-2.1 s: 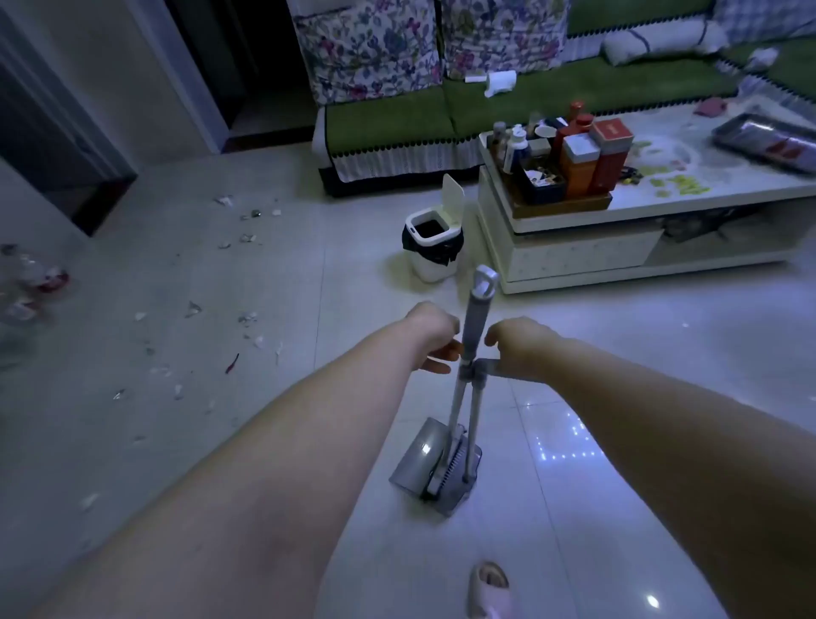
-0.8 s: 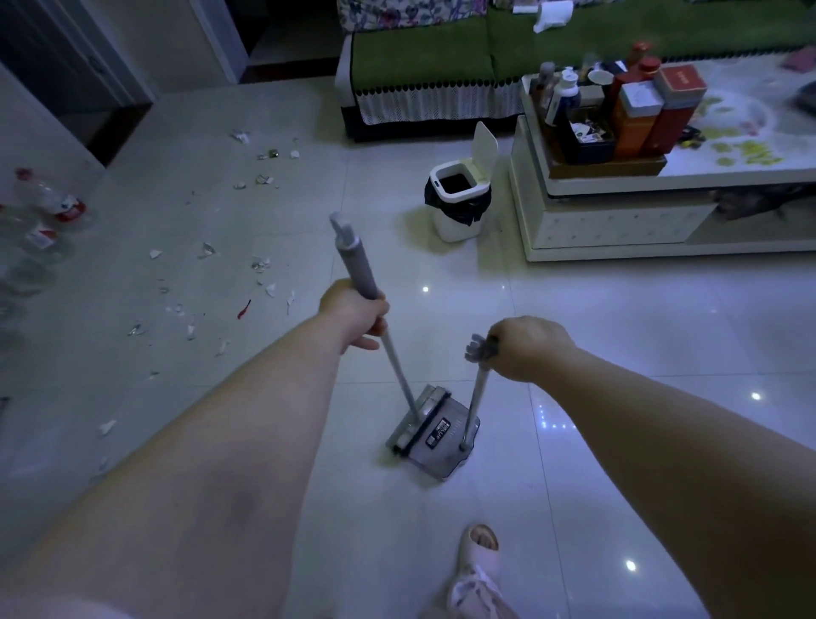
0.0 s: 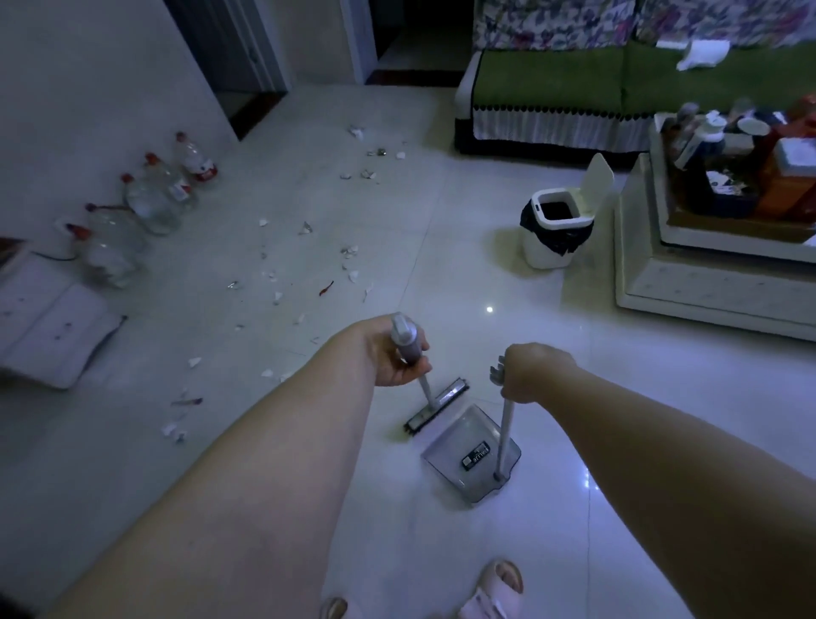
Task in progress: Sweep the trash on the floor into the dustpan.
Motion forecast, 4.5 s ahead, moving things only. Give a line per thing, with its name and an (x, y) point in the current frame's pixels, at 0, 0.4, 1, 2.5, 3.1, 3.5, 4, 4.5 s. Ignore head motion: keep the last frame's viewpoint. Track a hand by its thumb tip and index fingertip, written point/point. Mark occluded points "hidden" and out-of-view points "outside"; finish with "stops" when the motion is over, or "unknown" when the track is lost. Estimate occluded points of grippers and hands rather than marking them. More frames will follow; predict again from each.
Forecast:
grey long-handled broom: (426, 389) (305, 419) (141, 554) (276, 304) (146, 394) (171, 338) (124, 315) (49, 395)
grey long-handled dustpan: (476, 453) (420, 469) (269, 485) (355, 283) (245, 328) (212, 336) (210, 308) (131, 307)
left hand: (419, 351)/(420, 356) (288, 406)/(285, 405) (113, 491)/(94, 498) (247, 294)/(240, 291) (128, 340)/(97, 364) (165, 331)/(153, 327) (101, 314)/(96, 299) (18, 365)/(3, 357)
right hand: (501, 374)/(509, 376) (417, 373)/(429, 371) (286, 378)/(289, 368) (333, 235)/(335, 228) (255, 258)/(253, 250) (221, 271)/(220, 270) (190, 254)/(192, 251) (140, 254)/(138, 249)

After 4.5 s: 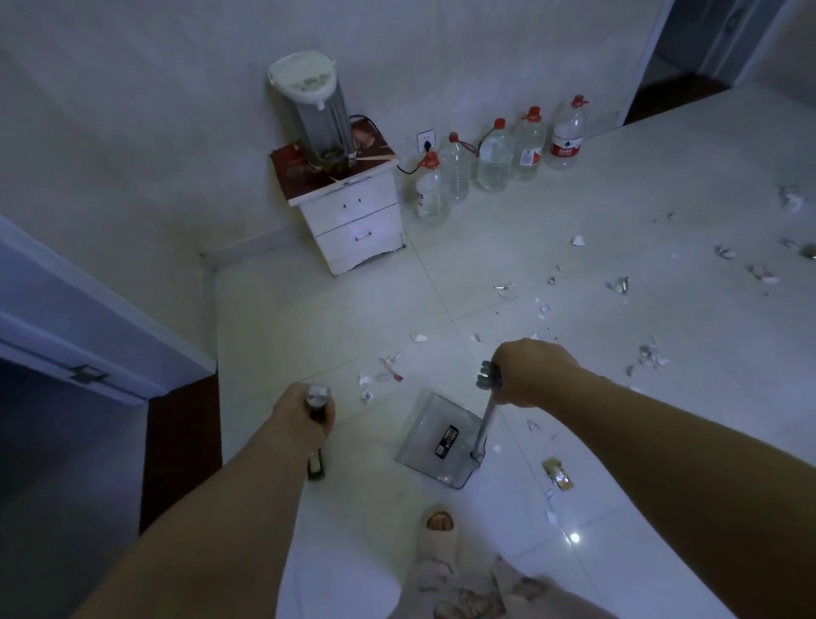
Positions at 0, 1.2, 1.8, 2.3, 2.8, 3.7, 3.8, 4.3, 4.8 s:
grey long-handled broom: (316, 440) (481, 310) (476, 444) (628, 470) (656, 499) outside outside outside (796, 463)
grey long-handled dustpan: (445, 440) (518, 388) (629, 513) (692, 598) outside outside outside outside (810, 609)
left hand: (317, 399)/(312, 398) (464, 300)/(461, 300) (489, 401)/(474, 390) (624, 434)/(621, 430) (657, 478)/(647, 474) (683, 616)/(687, 617) (677, 607)/(682, 611) outside (785, 435)/(791, 432)
right hand: (504, 385)/(507, 380) (596, 363)/(600, 362) (718, 461)/(720, 450) (784, 553)/(798, 542) outside outside outside outside outside

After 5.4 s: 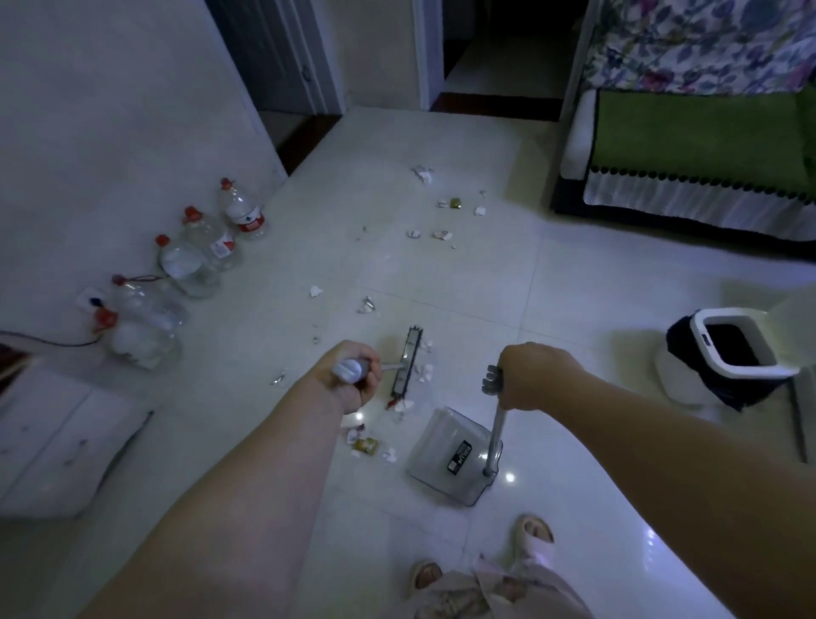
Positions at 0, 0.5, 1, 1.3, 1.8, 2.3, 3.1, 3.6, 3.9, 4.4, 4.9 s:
grey long-handled broom: (393, 366) (302, 445) (293, 433) (301, 346) (318, 307) (397, 384) (437, 269) (365, 342) (317, 320) (251, 289) (308, 238)
grey long-handled dustpan: (458, 456) (461, 405) (400, 375) (378, 350) (410, 324) (493, 314) (538, 282) (471, 294) (411, 292) (320, 288) (359, 260)
left hand: (377, 360)/(373, 361) (318, 408)/(288, 435) (283, 381)/(271, 393) (299, 333)/(294, 326) (306, 311)/(302, 310) (362, 358)/(365, 353) (410, 270)/(410, 268) (348, 310)/(328, 329) unknown
right hand: (507, 389)/(507, 384) (471, 328)/(478, 330) (417, 296)/(417, 291) (406, 281)/(406, 280) (419, 258)/(419, 254) (493, 249)/(491, 247) (532, 232)/(530, 230) (466, 235)/(464, 233) unknown

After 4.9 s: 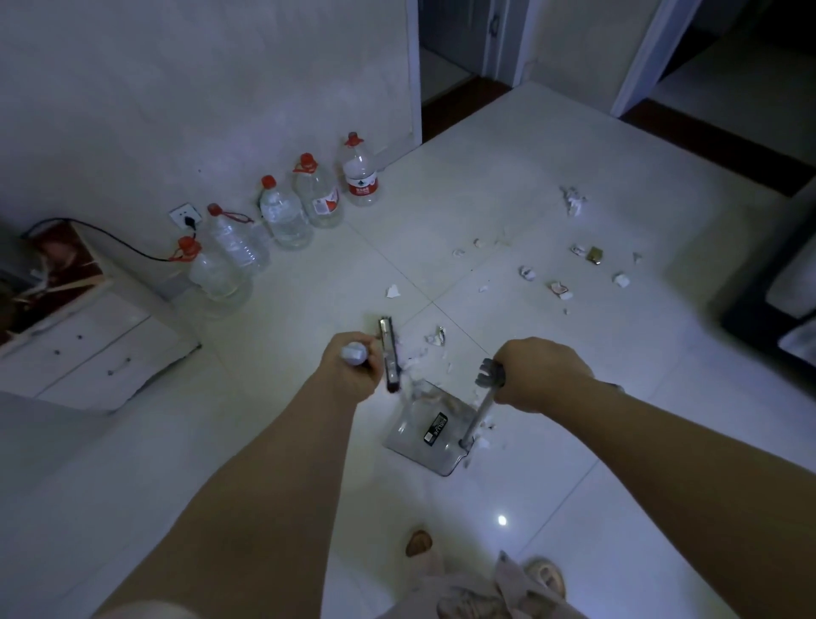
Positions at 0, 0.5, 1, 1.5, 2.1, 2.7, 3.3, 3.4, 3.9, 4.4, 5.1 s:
grey long-handled broom: (381, 355) (403, 437) (553, 493) (648, 421) (526, 451) (408, 315) (453, 244) (470, 250) (564, 329) (577, 357) (582, 392)
grey long-handled dustpan: (433, 429) (546, 483) (695, 550) (756, 574) (678, 530) (528, 344) (524, 303) (532, 310) (623, 410) (712, 511) (700, 495)
left hand: (379, 338)/(364, 349) (404, 409)/(394, 403) (543, 402)/(561, 410) (627, 399)/(632, 404) (510, 381)/(517, 389) (417, 269)/(393, 271) (448, 251)/(442, 231) (462, 260)/(463, 242) (553, 332)/(548, 320) (563, 353)/(564, 351) (601, 378)/(588, 368)
right hand: (502, 382)/(506, 378) (614, 404)/(624, 398) (758, 471)/(762, 459) outside (756, 453)/(764, 446) (606, 307)/(608, 306) (601, 286)/(607, 285) (615, 295)/(619, 294) (737, 399)/(734, 397) (798, 464)/outside outside

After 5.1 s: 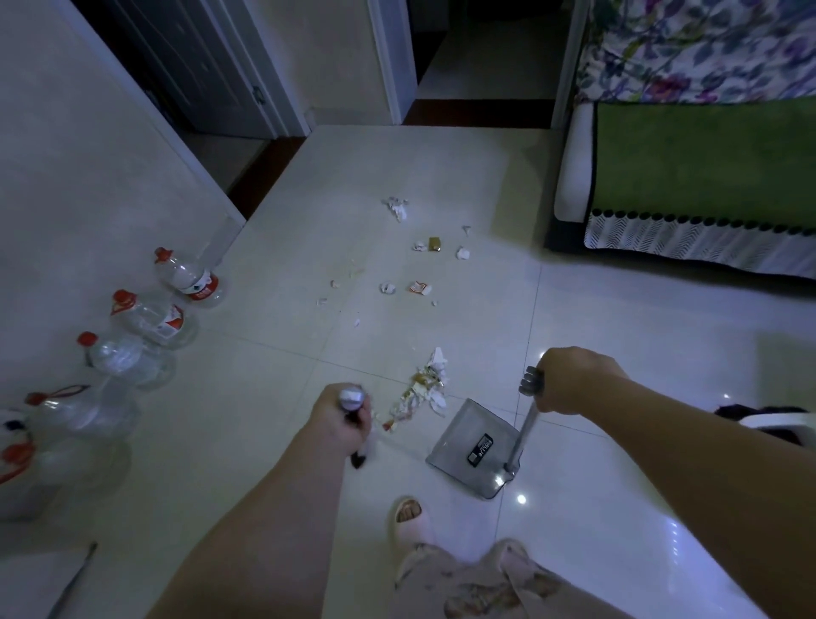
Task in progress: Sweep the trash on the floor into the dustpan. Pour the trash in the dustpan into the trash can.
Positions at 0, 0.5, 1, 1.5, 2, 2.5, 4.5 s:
grey long-handled broom: (354, 419) (404, 367) (381, 338) (377, 379) (374, 425) (392, 443) (425, 607)
grey long-handled dustpan: (478, 449) (474, 455) (435, 433) (408, 431) (427, 479) (456, 528) outside
white paper scraps: (423, 389) (423, 389) (423, 389) (423, 389) (422, 477) (455, 527) outside
thin red scrap: hidden hidden hidden hidden (451, 473) (482, 521) outside
left hand: (366, 396)/(349, 395) (399, 355)/(392, 355) (382, 353)/(375, 348) (374, 386)/(367, 386) (354, 414)/(348, 416) (383, 452)/(374, 455) (487, 567)/(493, 592)
right hand: (548, 389)/(549, 391) (536, 391)/(547, 399) (508, 397)/(510, 405) (473, 385)/(474, 392) (500, 435)/(507, 438) (521, 465)/(531, 468) outside

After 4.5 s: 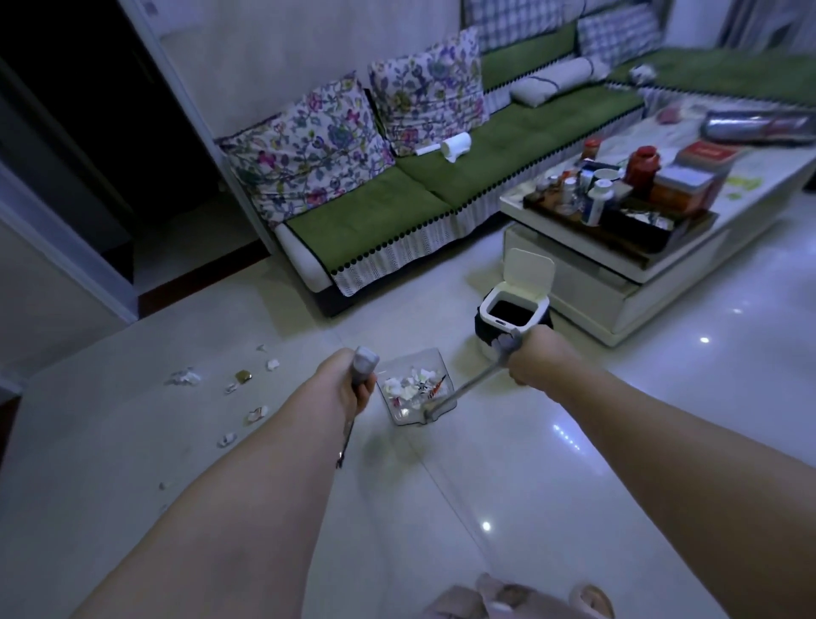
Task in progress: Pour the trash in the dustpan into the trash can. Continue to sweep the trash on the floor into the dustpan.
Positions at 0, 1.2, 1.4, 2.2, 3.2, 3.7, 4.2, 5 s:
grey long-handled broom: (353, 415) (518, 345) (527, 342) (529, 337) (541, 339) (481, 376) (391, 393) (423, 314)
grey long-handled dustpan: (416, 387) (573, 254) (580, 251) (583, 222) (598, 227) (532, 280) (414, 326) (406, 279)
white paper scraps: (413, 388) (544, 277) (561, 286) hidden hidden hidden hidden hidden
left hand: (361, 369)/(365, 365) (511, 315)/(519, 314) (521, 316)/(527, 313) (519, 309)/(526, 304) (521, 309)/(538, 302) (460, 349)/(463, 345) (370, 380)/(365, 380) (406, 314)/(403, 313)
right hand: (516, 361)/(516, 360) (659, 338)/(661, 319) (657, 340)/(662, 322) (649, 326)/(665, 306) (669, 334)/(690, 314) (595, 308)/(587, 297) (457, 324)/(460, 317) (447, 278)/(438, 276)

